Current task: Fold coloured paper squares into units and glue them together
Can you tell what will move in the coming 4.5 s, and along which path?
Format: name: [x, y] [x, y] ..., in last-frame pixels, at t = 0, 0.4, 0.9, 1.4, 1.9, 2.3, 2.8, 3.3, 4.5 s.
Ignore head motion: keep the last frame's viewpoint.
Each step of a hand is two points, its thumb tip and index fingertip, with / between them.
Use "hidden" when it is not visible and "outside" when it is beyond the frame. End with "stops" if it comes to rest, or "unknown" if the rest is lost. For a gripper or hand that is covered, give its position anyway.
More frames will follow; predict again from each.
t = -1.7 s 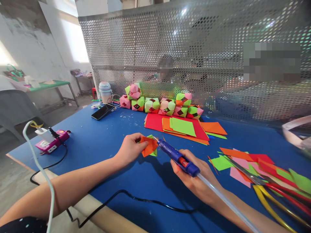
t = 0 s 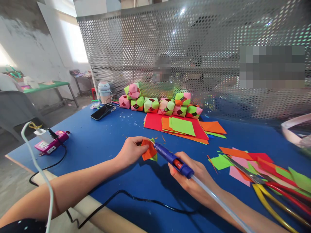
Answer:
blue hot glue gun: [173, 161] [175, 159] [174, 159] [179, 157] [175, 146] stops
orange and green folded paper unit: [149, 150] [150, 149] [149, 150] [149, 148] [147, 142] [151, 148] [156, 157] [158, 161] [162, 171]
left hand: [148, 147]/[154, 145] [148, 146]/[153, 145] [147, 146]/[153, 145] [148, 146]/[152, 143] [147, 141]/[149, 138] [150, 145]/[152, 143] [154, 154]/[161, 150] [154, 156]/[160, 154] [161, 166]/[166, 164]
right hand: [172, 166]/[173, 164] [172, 165]/[174, 164] [171, 165]/[174, 166] [173, 163]/[177, 164] [172, 149]/[169, 147] [182, 158]/[184, 159] [171, 170]/[156, 160] [176, 170]/[180, 179] [180, 164]/[179, 171]

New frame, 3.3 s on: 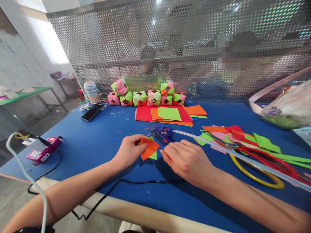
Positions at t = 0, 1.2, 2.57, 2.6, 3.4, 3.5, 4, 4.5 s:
orange and green folded paper unit: [150, 148] [155, 156] [172, 160] [172, 160] [173, 164] [174, 165] [174, 167] [171, 153]
left hand: [146, 145]/[151, 142] [153, 152]/[158, 149] [170, 150]/[171, 154] [170, 150]/[171, 154] [172, 154]/[170, 157] [172, 154]/[170, 157] [168, 159]/[167, 161] [165, 150]/[162, 149]
right hand: [165, 152]/[169, 159] [168, 147]/[169, 154] [175, 153]/[174, 154] [176, 153]/[174, 154] [180, 154]/[173, 153] [178, 154]/[173, 153] [178, 156]/[171, 156] [176, 153]/[173, 148]

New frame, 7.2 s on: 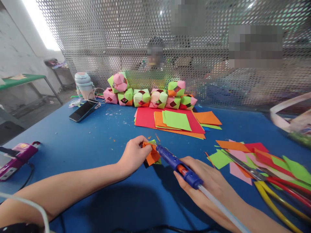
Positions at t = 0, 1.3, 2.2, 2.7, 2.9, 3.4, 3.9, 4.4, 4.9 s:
left hand: [149, 147]/[150, 150] [151, 147]/[154, 148] [151, 146]/[154, 145] [152, 148]/[157, 148] [152, 148]/[157, 148] [151, 148]/[156, 146] stops
right hand: [180, 173]/[177, 168] [180, 171]/[178, 171] [181, 172]/[179, 170] [179, 172]/[176, 172] [179, 173]/[177, 171] [181, 171]/[180, 171] [182, 171]/[180, 169] [185, 169]/[181, 171] [185, 169]/[181, 172]

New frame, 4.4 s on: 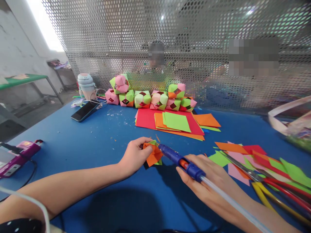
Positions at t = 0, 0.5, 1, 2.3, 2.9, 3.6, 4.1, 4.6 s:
blue hot glue gun: [181, 162] [181, 162] [180, 162] [180, 159] [181, 160] [180, 159] [184, 144] [185, 148]
orange and green folded paper unit: [154, 154] [154, 155] [154, 155] [154, 154] [153, 152] [154, 153] [152, 149] [159, 161]
left hand: [151, 148]/[156, 144] [151, 148]/[157, 145] [151, 148]/[158, 146] [152, 148]/[154, 147] [151, 146]/[153, 146] [151, 147]/[154, 146] [152, 144]/[150, 143] [161, 154]/[156, 153]
right hand: [184, 169]/[181, 171] [185, 169]/[180, 171] [184, 169]/[180, 172] [182, 165]/[182, 169] [181, 166]/[184, 171] [180, 164]/[182, 169] [181, 149]/[181, 153] unknown

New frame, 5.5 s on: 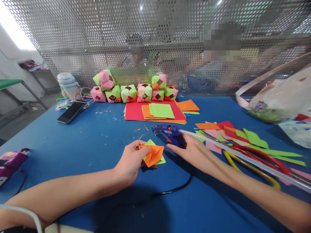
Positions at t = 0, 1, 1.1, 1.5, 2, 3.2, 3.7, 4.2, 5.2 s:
blue hot glue gun: [169, 133] [171, 152] [173, 152] [171, 153] [168, 153] [185, 137] [173, 134] stops
orange and green folded paper unit: [153, 154] [148, 150] [148, 150] [149, 151] [148, 152] [148, 149] [151, 152] [158, 165] [161, 168]
left hand: [154, 147]/[149, 148] [144, 145]/[146, 145] [144, 145]/[146, 145] [145, 146]/[148, 146] [145, 146]/[148, 146] [144, 143]/[145, 144] [147, 144]/[143, 143] [157, 155]/[149, 155] [155, 152]/[152, 156]
right hand: [169, 143]/[172, 135] [171, 157]/[175, 160] [171, 156]/[175, 160] [170, 158]/[173, 160] [170, 158]/[173, 159] [178, 144]/[176, 146] [179, 146]/[186, 146] [159, 154]/[163, 158] [161, 157]/[161, 158]

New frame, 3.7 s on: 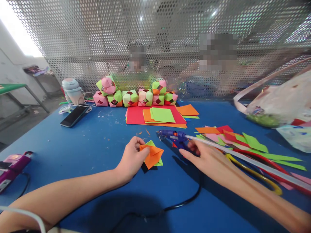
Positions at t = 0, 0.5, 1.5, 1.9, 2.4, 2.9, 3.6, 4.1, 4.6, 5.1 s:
orange and green folded paper unit: [153, 155] [160, 168] [163, 172] [165, 173] [164, 170] [164, 167] [167, 170] [161, 159] [162, 169] [159, 166]
left hand: [149, 148]/[145, 147] [159, 158]/[151, 158] [157, 156]/[154, 160] [164, 160]/[162, 162] [160, 157]/[159, 162] [156, 149]/[162, 152] [157, 159]/[159, 163] [157, 153]/[154, 156] [163, 159]/[161, 163] [161, 162]/[160, 159]
right hand: [180, 150]/[187, 150] [161, 157]/[165, 161] [163, 160]/[163, 162] [166, 161]/[167, 166] [169, 156]/[163, 160] [168, 157]/[165, 160] [168, 156]/[164, 160] [170, 155]/[166, 158] [168, 159]/[165, 164] [166, 159]/[167, 165]

